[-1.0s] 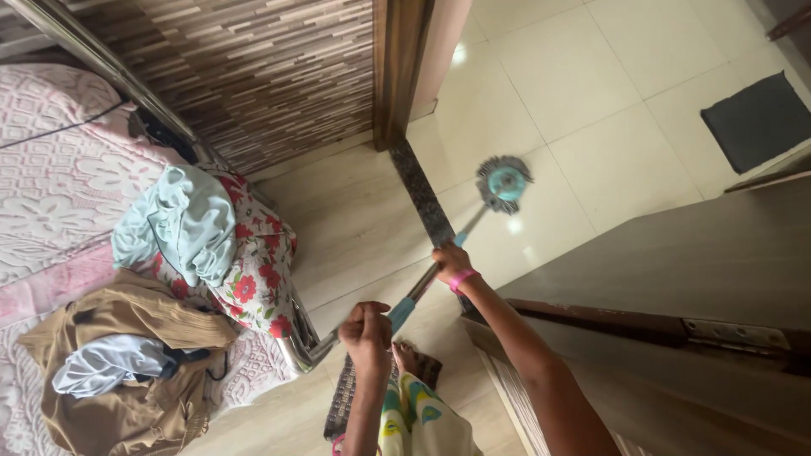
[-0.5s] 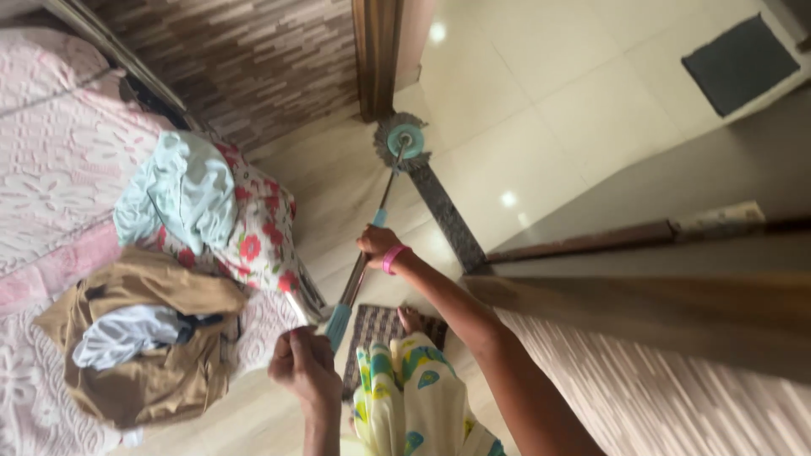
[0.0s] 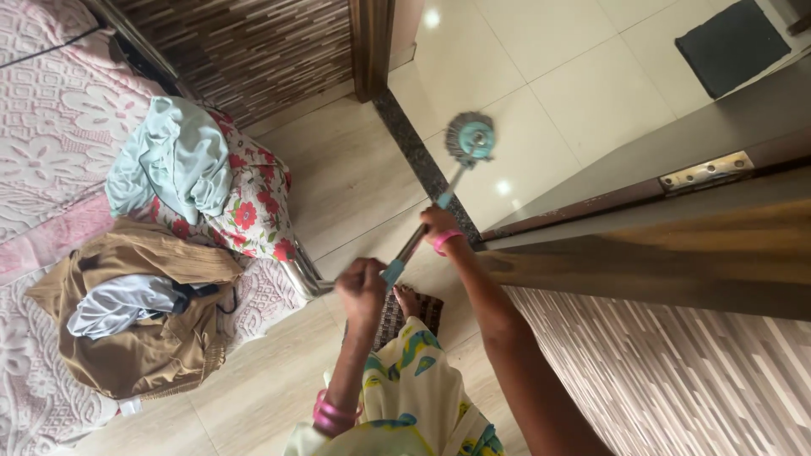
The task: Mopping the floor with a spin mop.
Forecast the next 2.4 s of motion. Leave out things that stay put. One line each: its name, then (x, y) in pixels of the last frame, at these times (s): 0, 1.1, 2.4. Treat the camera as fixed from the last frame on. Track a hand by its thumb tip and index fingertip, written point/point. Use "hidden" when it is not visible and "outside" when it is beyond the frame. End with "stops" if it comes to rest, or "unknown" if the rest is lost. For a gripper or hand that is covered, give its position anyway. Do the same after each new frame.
spin mop with teal head and steel handle: (445, 199) (431, 251) (435, 268)
left hand: (373, 263)/(384, 267) (349, 328)/(358, 329) (350, 319)/(361, 327)
right hand: (424, 224)/(425, 224) (404, 263)/(405, 264) (401, 271)/(412, 276)

